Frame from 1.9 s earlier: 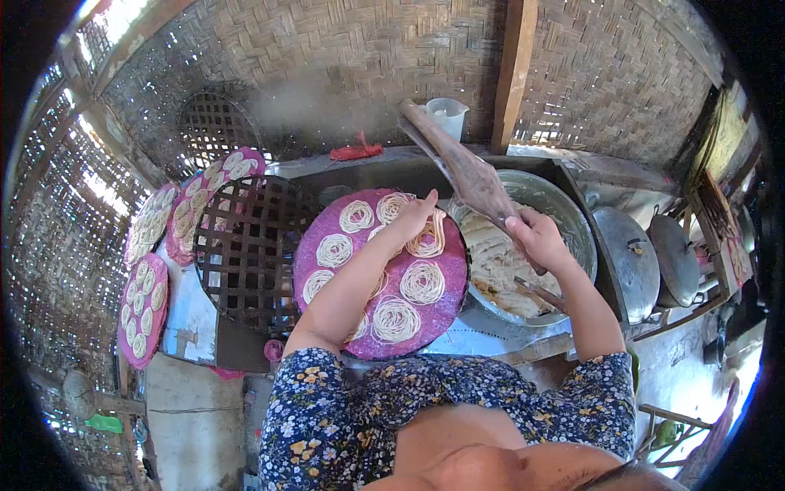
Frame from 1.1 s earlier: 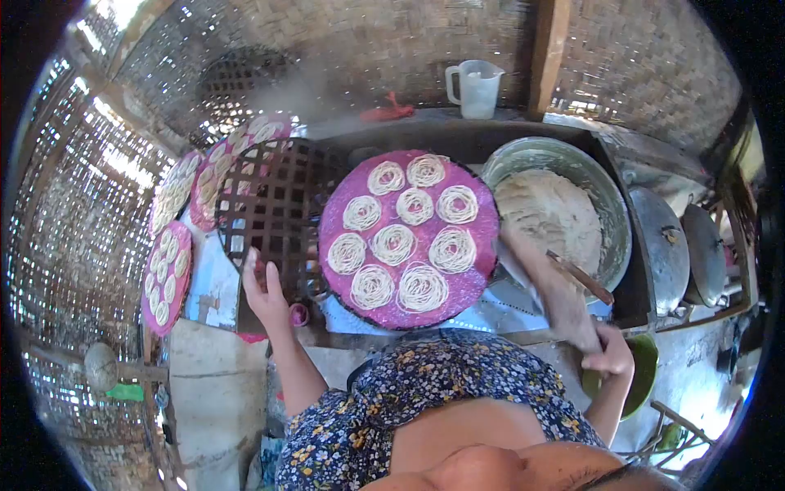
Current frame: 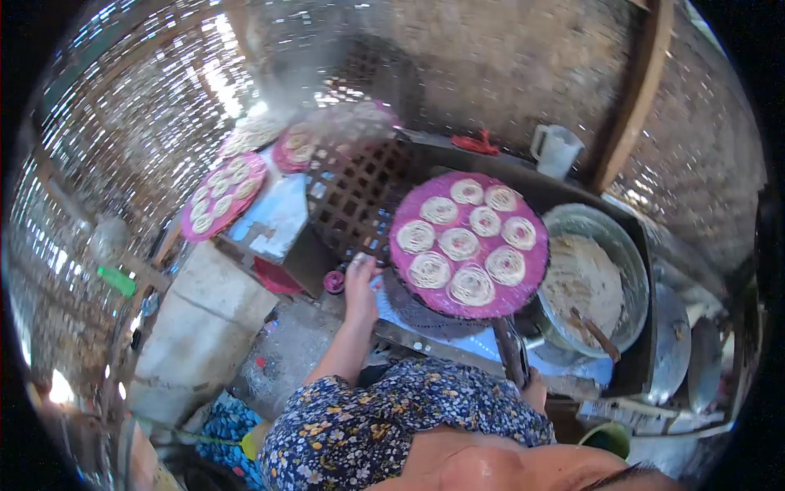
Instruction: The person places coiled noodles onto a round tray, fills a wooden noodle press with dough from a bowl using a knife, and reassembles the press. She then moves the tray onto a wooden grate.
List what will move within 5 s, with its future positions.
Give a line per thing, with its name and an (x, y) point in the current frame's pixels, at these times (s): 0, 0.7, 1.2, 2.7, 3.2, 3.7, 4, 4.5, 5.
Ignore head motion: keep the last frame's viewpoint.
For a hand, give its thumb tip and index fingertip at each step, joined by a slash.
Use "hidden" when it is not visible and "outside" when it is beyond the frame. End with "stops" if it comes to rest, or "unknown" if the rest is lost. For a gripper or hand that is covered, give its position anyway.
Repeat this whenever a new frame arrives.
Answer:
wooden press half with metal barrel: (505, 351) (582, 346) (620, 269) (622, 274) (626, 285) (672, 325) (674, 320) (659, 337) (628, 326)
wooden press half with white plunger: (516, 354) (602, 338) (635, 272) (636, 271) (641, 280) (687, 326) (689, 321) (673, 337) (647, 321)
left hand: (371, 262)/(365, 253) (562, 212)/(599, 237) (609, 147)/(645, 177) (604, 270)/(593, 274) (602, 281)/(590, 288) (591, 327)/(591, 286) (590, 333)/(584, 297) (470, 233)/(476, 220) (432, 234)/(434, 230)
right hand: (515, 382)/(530, 367) (581, 407)/(564, 392) (647, 312)/(629, 337) (650, 305)/(628, 328) (651, 322)/(639, 328) (675, 363)/(654, 360) (674, 362)/(652, 354) (656, 374)/(636, 364) (637, 363)/(618, 363)

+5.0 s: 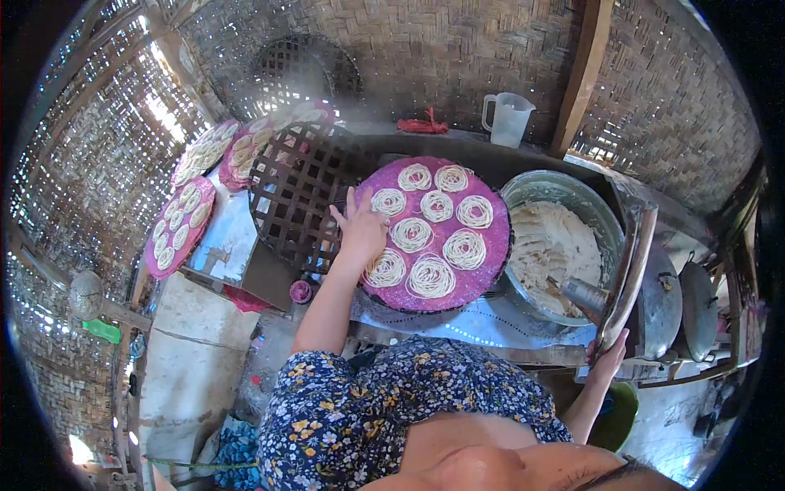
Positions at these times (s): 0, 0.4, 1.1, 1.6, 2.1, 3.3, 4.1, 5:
wooden press half with metal barrel: (610, 292) (597, 289) (584, 287) (577, 285) (571, 287) (566, 285) (540, 261) (519, 328)
wooden press half with white plunger: (629, 285) (615, 282) (603, 281) (597, 281) (589, 284) (585, 284) (563, 251) (592, 376)
left hand: (382, 230)/(384, 225) (388, 223)/(383, 222) (388, 220)/(383, 216) (388, 224)/(382, 221) (389, 221)/(395, 223) (410, 208)/(423, 203) (495, 271)/(514, 226) (501, 323)/(502, 316)
right hand: (625, 330)/(604, 332) (621, 329)/(598, 332) (615, 329)/(598, 323) (611, 326)/(591, 324) (606, 327)/(591, 322) (606, 329)/(590, 328) (545, 320)/(545, 310) (615, 366)/(645, 345)

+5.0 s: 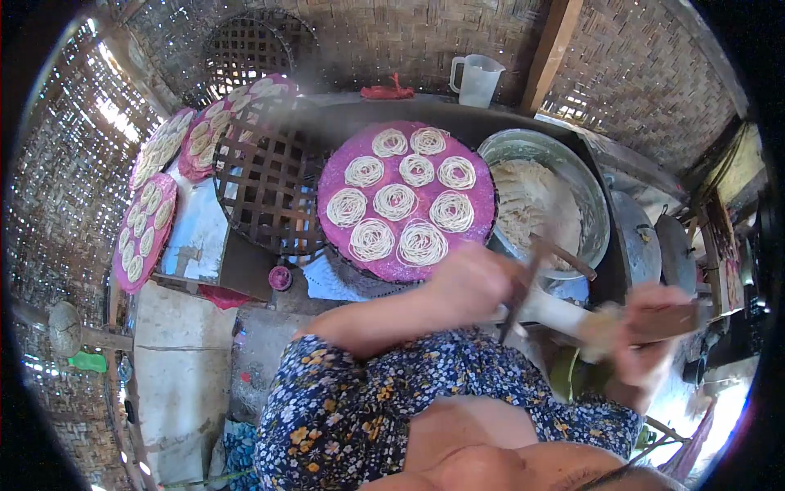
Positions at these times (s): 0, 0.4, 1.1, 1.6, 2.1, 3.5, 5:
wooden press half with metal barrel: (520, 290) (450, 236) (420, 240) (241, 270) hidden hidden (239, 256)
wooden press half with white plunger: (607, 331) (641, 269) (548, 244) (343, 198) hidden hidden (341, 179)
left hand: (501, 285)/(501, 278) (441, 201)/(469, 204) (439, 240)/(458, 196) (258, 259)/(241, 232) unknown
right hand: (627, 320)/(656, 298) (687, 283)/(699, 286) (603, 260)/(606, 257) (438, 286)/(434, 273) (424, 287)/(423, 272) (436, 228)/(431, 222) (577, 253)/(579, 254)

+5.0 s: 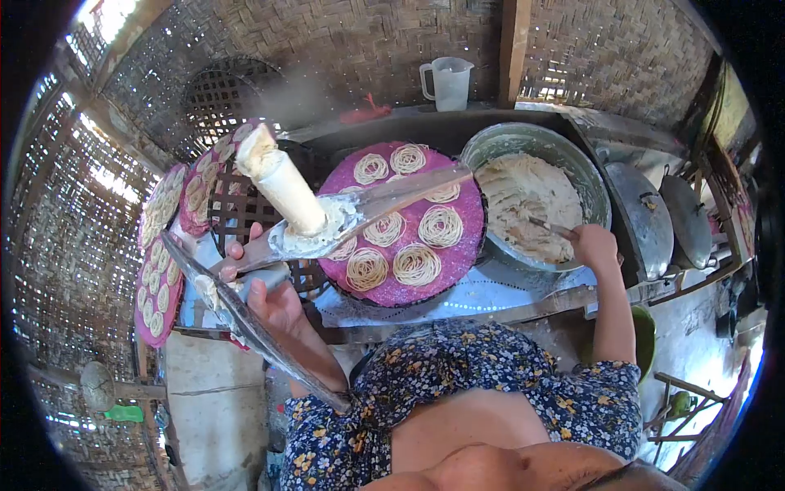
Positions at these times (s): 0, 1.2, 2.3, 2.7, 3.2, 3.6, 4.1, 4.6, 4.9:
wooden press half with metal barrel: (235, 309) (257, 291) (368, 181) (375, 162) (326, 170) (350, 198) (368, 204) (362, 199) (371, 190)
wooden press half with white plunger: (312, 225) (340, 207) (455, 90) (437, 77) (390, 91) (429, 107) (445, 109) (438, 109) (449, 110)
knife with wooden handle: (561, 231) (596, 279) (496, 340) (503, 330) (648, 330) (626, 244) (635, 245) (639, 268) (679, 294)
left hand: (259, 286)/(232, 269) (285, 259)/(264, 247) (437, 140)/(374, 120) (430, 134)/(376, 116) (380, 135)/(324, 119) (414, 151)/(361, 134) (424, 155)/(385, 142) (423, 155)/(365, 134) (428, 152)/(379, 131)
right hand: (575, 240)/(578, 240) (618, 301)/(613, 292) (463, 262)/(462, 229) (459, 255)/(456, 214) (664, 365)/(683, 322) (647, 285)/(650, 259) (651, 293)/(657, 263) (639, 275)/(641, 249) (667, 312)/(673, 272)

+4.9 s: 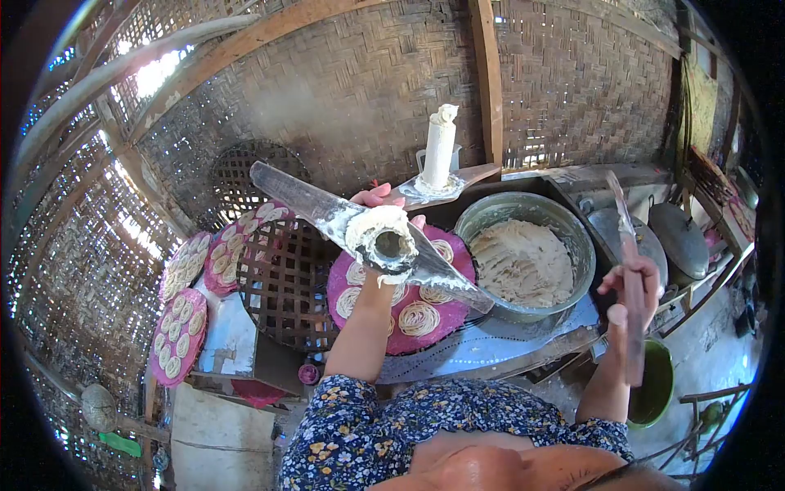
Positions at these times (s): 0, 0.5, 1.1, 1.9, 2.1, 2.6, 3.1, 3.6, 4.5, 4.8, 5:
wooden press half with metal barrel: (384, 243) (418, 240) (431, 239) (437, 246) (432, 252) (432, 254) (426, 237) (418, 251) (426, 210) stops
wooden press half with white plunger: (434, 183) (471, 188) (485, 195) (487, 203) (486, 208) (484, 216) (470, 208) (478, 207) (412, 228) (407, 233) (409, 236)
knife with wooden handle: (630, 270) (555, 337) (486, 337) (477, 354) (509, 335) (519, 315) (524, 312) (604, 263) (550, 295) stops
left hand: (423, 215)/(388, 200) (458, 222)/(424, 200) (472, 227)/(445, 205) (467, 232)/(441, 209) (466, 232)/(440, 217) (432, 223)/(437, 216) (403, 221)/(428, 202) (454, 234)/(429, 212) (411, 224)/(447, 207) (404, 225)/(450, 210) (406, 224)/(454, 210)
right hand: (628, 291)/(631, 262) (568, 382)/(581, 352) (481, 330)/(472, 305) (472, 344)/(455, 313) (485, 330)/(478, 302) (482, 299)/(474, 289) (500, 310)/(501, 290) (599, 256)/(598, 254) (465, 299)/(476, 261) (468, 276)/(496, 241) (465, 269)/(485, 235)

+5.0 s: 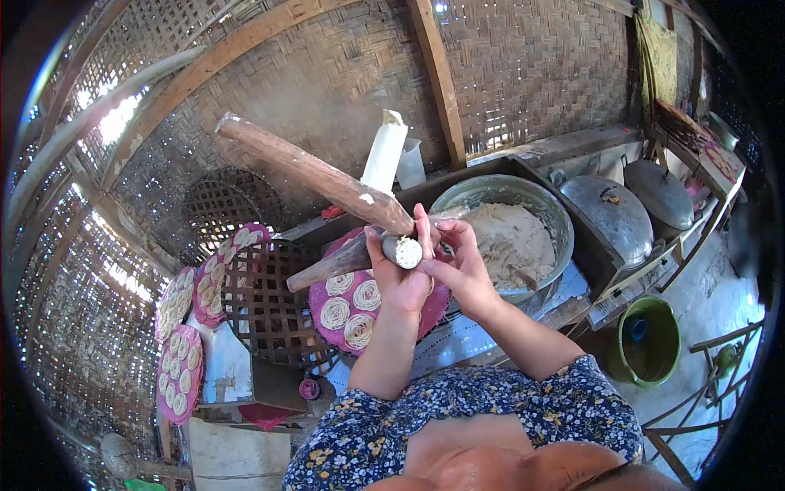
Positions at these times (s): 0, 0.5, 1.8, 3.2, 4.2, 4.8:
wooden press half with metal barrel: (380, 216) (385, 214) (392, 216) (396, 218) (401, 220) (410, 226)
wooden press half with white plunger: (365, 241) (367, 242) (372, 245) (376, 246) (381, 250) (385, 253)
left hand: (362, 230)/(405, 208) (374, 232)/(395, 207) (384, 230)/(403, 213) (387, 232)/(407, 216) (392, 236)/(417, 219) (400, 241)/(424, 224)

